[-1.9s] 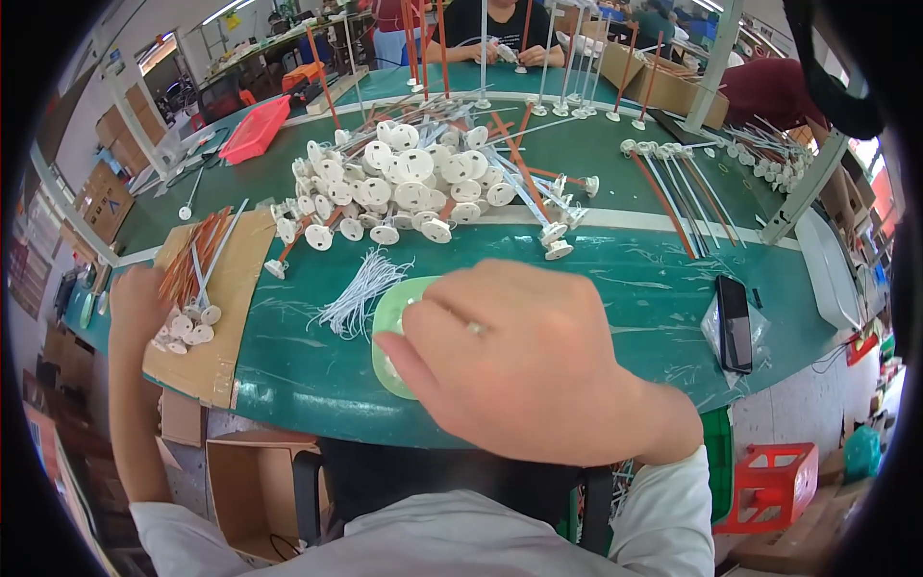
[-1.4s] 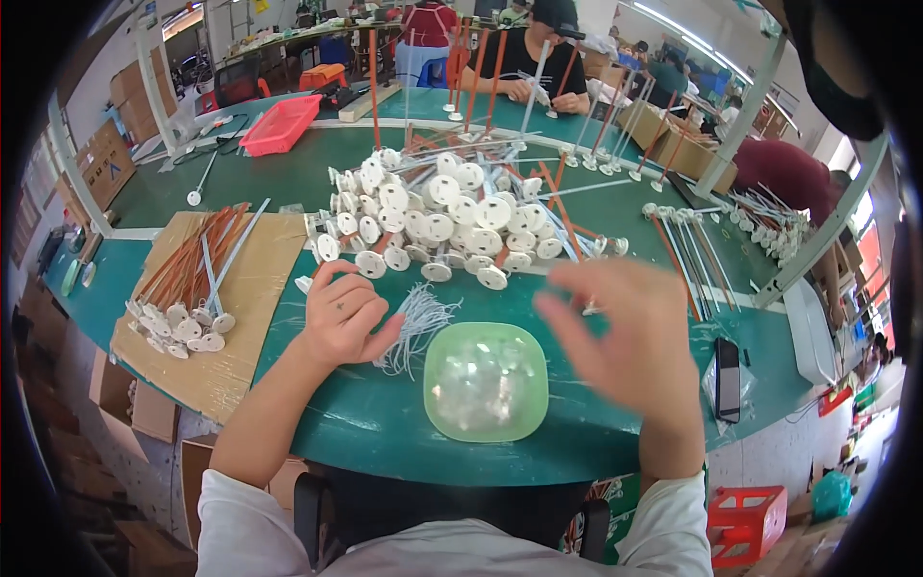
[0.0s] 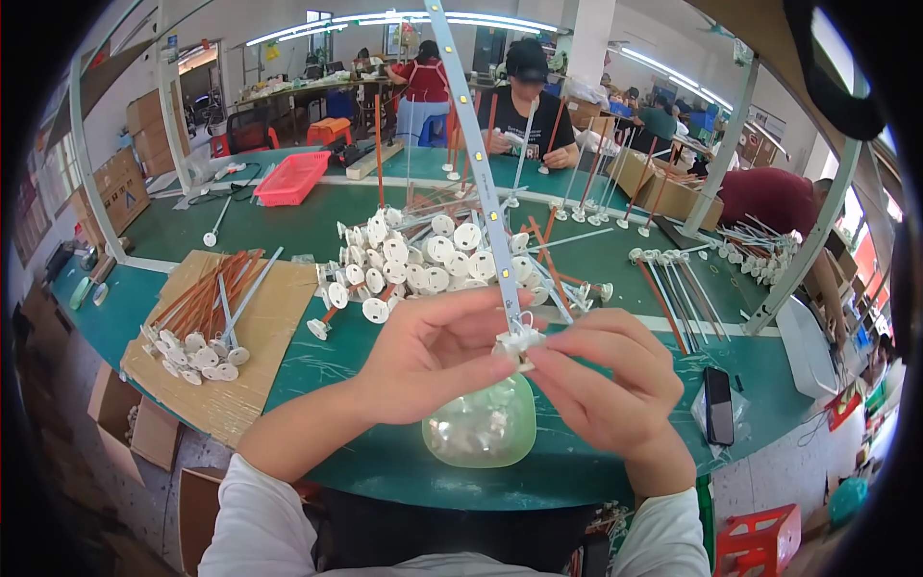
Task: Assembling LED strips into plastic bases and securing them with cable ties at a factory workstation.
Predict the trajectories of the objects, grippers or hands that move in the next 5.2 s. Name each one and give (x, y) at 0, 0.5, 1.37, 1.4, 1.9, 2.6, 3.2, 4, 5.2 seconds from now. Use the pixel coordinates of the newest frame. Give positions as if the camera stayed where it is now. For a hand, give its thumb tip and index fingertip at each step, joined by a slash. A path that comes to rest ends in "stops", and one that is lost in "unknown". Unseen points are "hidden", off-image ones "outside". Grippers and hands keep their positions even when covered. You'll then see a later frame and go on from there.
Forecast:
LED strip with white round base: (485, 195) (515, 253) (548, 268) (546, 267) (525, 247) (527, 268) (513, 237) (465, 300) (409, 320)
left hand: (507, 364)/(527, 287) (495, 395)/(529, 321) (497, 383)/(530, 319) (497, 381)/(528, 316) (496, 355)/(498, 290) (493, 340)/(493, 289) (497, 344)/(520, 292) (449, 301)/(467, 288) (462, 380)/(454, 341)
right hand: (548, 366)/(547, 355) (546, 395)/(538, 370) (535, 357)/(530, 342) (537, 350)/(533, 338) (659, 230)/(654, 232) (595, 320)/(591, 300) (534, 342)/(546, 330) (521, 328)/(518, 317) (484, 406)/(481, 400)

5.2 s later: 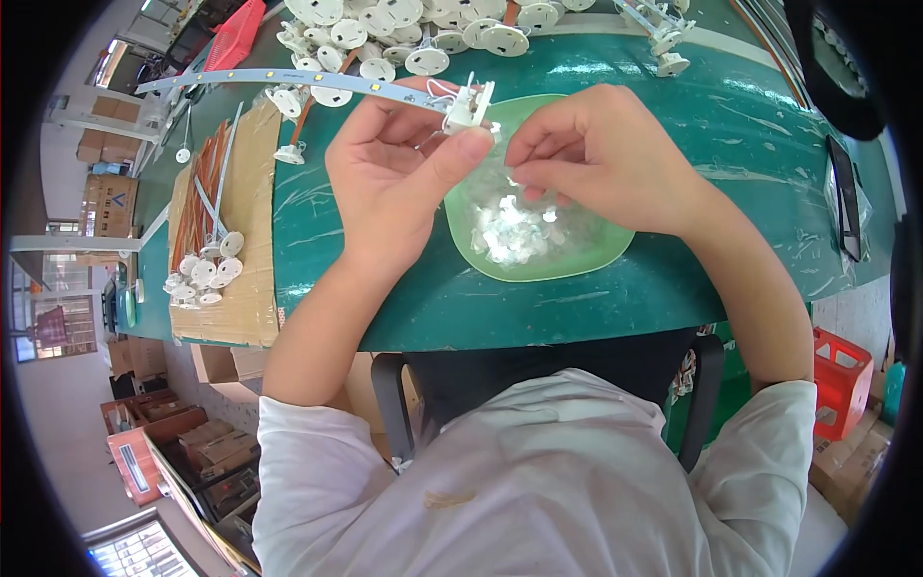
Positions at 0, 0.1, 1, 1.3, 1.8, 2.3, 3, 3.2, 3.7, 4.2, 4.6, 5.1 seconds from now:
LED strip with white round base: (346, 84) (341, 81) (344, 81) (319, 117) (333, 146) (343, 145) (338, 148) (342, 151) (326, 152) (338, 140) (341, 138) (313, 125)
small clear plastic tab: (513, 180) (514, 179) (512, 152) (512, 142) (507, 132) (504, 141) (501, 159) (502, 161) (497, 157) (490, 154) (493, 158) hidden
left hand: (481, 143)/(446, 84) (480, 140)/(444, 83) (477, 142)/(453, 89) (488, 154)/(453, 81) (493, 170)/(458, 83) (492, 182)/(462, 90) (480, 192)/(458, 99) (477, 200)/(456, 103) (478, 202)/(456, 104) (467, 181)/(447, 91) (472, 193)/(452, 92) (474, 220)/(470, 131)
right hand: (537, 178)/(532, 168) (540, 165)/(527, 158) (542, 150)/(520, 141) (544, 145)/(536, 140) (543, 143)/(531, 124) (536, 154)/(529, 134) (533, 170)/(530, 152) (534, 174)/(532, 159) (531, 170)/(527, 150) (526, 166)/(528, 148) (527, 172)/(529, 152) (528, 204)/(514, 184)

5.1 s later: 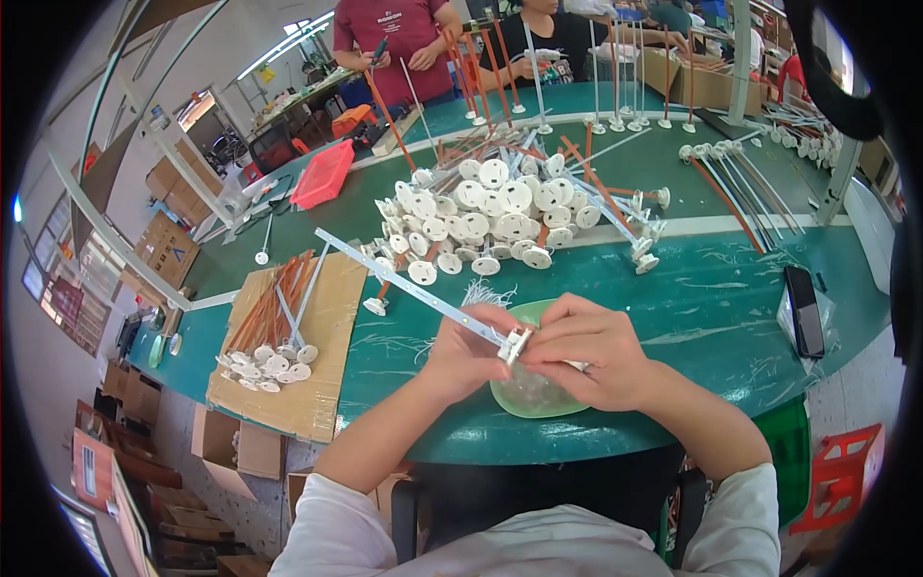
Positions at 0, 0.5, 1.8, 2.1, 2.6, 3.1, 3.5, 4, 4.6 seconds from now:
LED strip with white round base: (430, 300) (429, 319) (443, 308) (443, 315) (444, 312) (444, 318) (448, 296) (247, 338) hidden
left hand: (511, 372)/(513, 321) (529, 357)/(517, 318) (517, 339)/(505, 311) (514, 341)/(502, 311) (506, 348)/(495, 310) (509, 352)/(496, 313) (510, 333)/(502, 294) (276, 303)/(268, 304) (365, 326)/(358, 299)
right hand: (542, 365)/(535, 353) (552, 343)/(549, 339) (544, 335)/(541, 326) (542, 340)/(541, 333) (536, 343)/(533, 334) (540, 345)/(537, 339) (542, 331)/(541, 322) (545, 325)/(545, 322) (546, 325)/(545, 320)

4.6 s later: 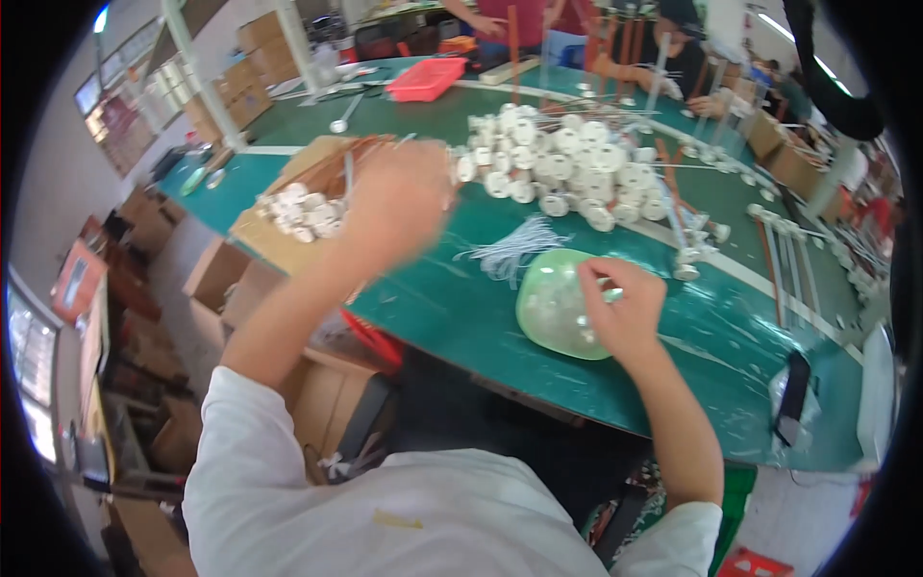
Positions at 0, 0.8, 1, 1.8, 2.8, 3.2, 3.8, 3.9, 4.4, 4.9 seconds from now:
LED strip with white round base: hidden hidden hidden (685, 165) (655, 260) (650, 266) (652, 281) (671, 279) (672, 302) (656, 300)
left hand: (429, 200)/(435, 174) (576, 291)/(560, 284) (558, 253)/(529, 258) (599, 264)/(599, 253) (620, 315)/(640, 275) (618, 315)/(637, 282) (617, 317)/(634, 274) (610, 310)/(627, 269) (596, 293)/(623, 266) (607, 319)/(631, 286)
right hand: (589, 269)/(590, 265) (670, 228)/(671, 227) (673, 157)/(676, 156) (714, 273)/(691, 268) (656, 286)/(643, 271) (643, 297)/(636, 279) (643, 303)/(638, 279) (651, 298)/(649, 271) (656, 308)/(659, 284) (655, 301)/(664, 287)

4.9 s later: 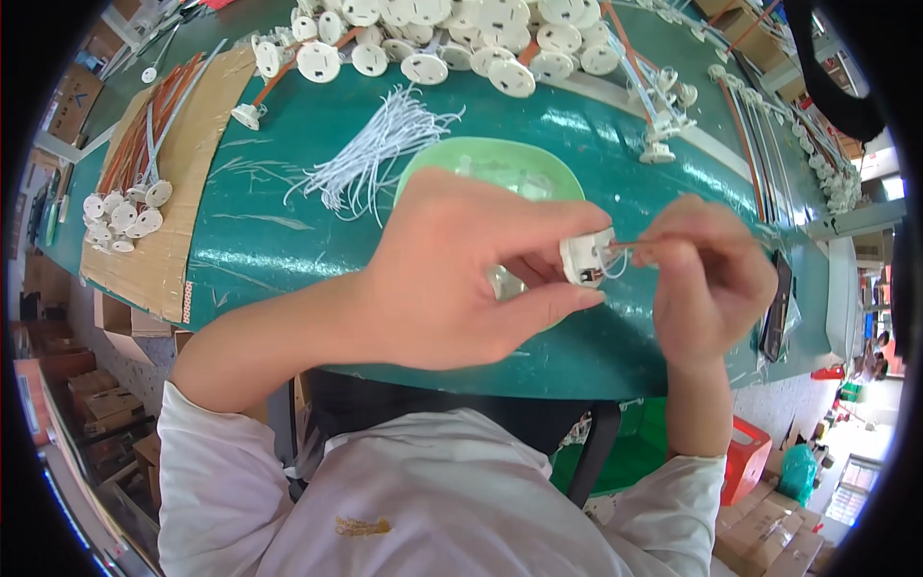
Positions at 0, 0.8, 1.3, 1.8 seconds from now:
LED strip with white round base: (649, 245) (596, 106) (591, 76) (588, 39)
left hand: (556, 277)/(600, 218) (569, 206)/(596, 192) (577, 206)/(602, 198) (566, 165)/(579, 153)
right hand: (647, 245)/(663, 220) (669, 230)/(716, 202) (612, 214)/(643, 212) (617, 185)/(638, 173)

